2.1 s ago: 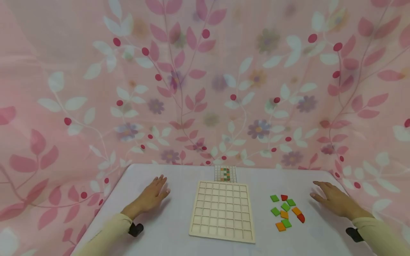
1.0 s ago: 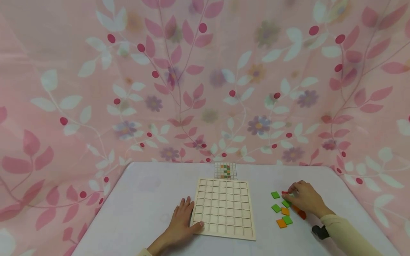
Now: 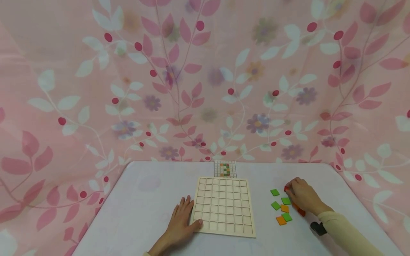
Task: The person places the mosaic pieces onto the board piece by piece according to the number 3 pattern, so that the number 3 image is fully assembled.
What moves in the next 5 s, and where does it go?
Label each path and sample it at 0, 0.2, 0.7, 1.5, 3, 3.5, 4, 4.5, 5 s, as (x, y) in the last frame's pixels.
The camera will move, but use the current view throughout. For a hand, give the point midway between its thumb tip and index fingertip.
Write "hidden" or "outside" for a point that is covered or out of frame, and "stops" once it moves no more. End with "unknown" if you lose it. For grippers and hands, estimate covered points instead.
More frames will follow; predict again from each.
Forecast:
red quarter-circle tile: (286, 188) (286, 187) (272, 185) (248, 184) (231, 187) stops
right hand: (287, 193) (286, 191) (272, 187) (247, 185) (229, 190) stops

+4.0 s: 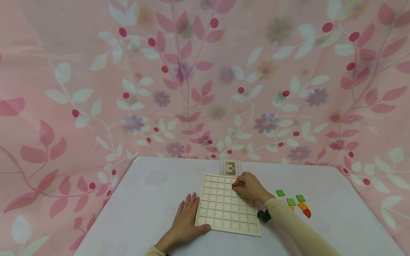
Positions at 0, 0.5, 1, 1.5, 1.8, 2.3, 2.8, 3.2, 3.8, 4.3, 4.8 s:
green square tile: (281, 193) (281, 193) (281, 193) (281, 193) (281, 193) (281, 193) (281, 193) (281, 193) (281, 191) (279, 191) (269, 187)
right hand: (233, 189) (233, 189) (233, 189) (239, 186) (249, 185) (265, 191) (276, 200) (283, 197) (282, 197) (281, 193) (272, 189)

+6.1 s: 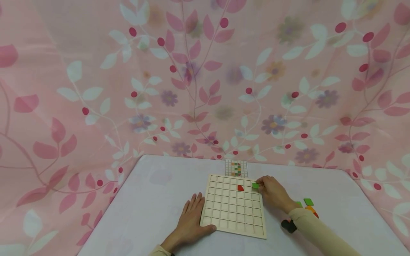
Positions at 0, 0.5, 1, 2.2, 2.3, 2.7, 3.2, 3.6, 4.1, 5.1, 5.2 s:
green square tile: (256, 186) (249, 186) (245, 186) (234, 186) stops
right hand: (258, 187) (251, 187) (246, 187) (234, 187) (234, 187) (234, 188) (234, 189) (234, 187) (234, 188) (235, 185) (237, 185)

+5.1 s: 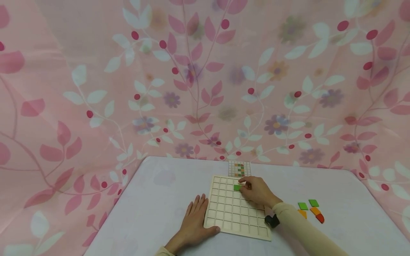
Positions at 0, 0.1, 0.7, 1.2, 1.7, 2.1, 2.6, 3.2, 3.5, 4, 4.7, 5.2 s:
orange square tile: (303, 213) (303, 213) (303, 213) (303, 213) (303, 213) (303, 213) (303, 213) (303, 213) (303, 213) (306, 221) (298, 210) (284, 202)
green square tile: (303, 206) (303, 206) hidden hidden hidden hidden (305, 210) (307, 214) (312, 218) stops
right hand: (239, 186) (241, 186) (257, 188) (276, 195) (291, 203) (293, 207) (296, 210) (300, 216) (305, 221) (307, 225) (299, 213) (286, 205)

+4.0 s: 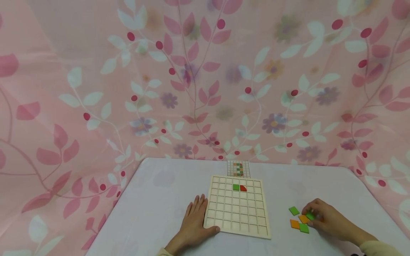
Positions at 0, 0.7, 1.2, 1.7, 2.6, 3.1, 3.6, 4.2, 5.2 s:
orange square tile: (304, 219) (296, 208) (283, 200) (267, 191) (247, 183) (236, 183) (229, 185) stops
right hand: (306, 222) (298, 211) (285, 203) (269, 193) (248, 186) (237, 186) (231, 188) stops

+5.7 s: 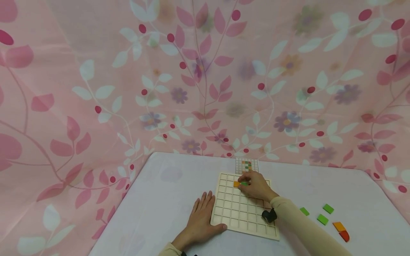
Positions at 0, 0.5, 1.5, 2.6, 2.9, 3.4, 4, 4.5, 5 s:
green square tile: (305, 212) (305, 212) (305, 212) (305, 212) (305, 212) (304, 212) (302, 210) (300, 207) (292, 200)
right hand: (238, 185) (238, 186) (240, 185) (288, 195) (296, 206) (304, 213) (303, 212) (302, 209) (294, 202)

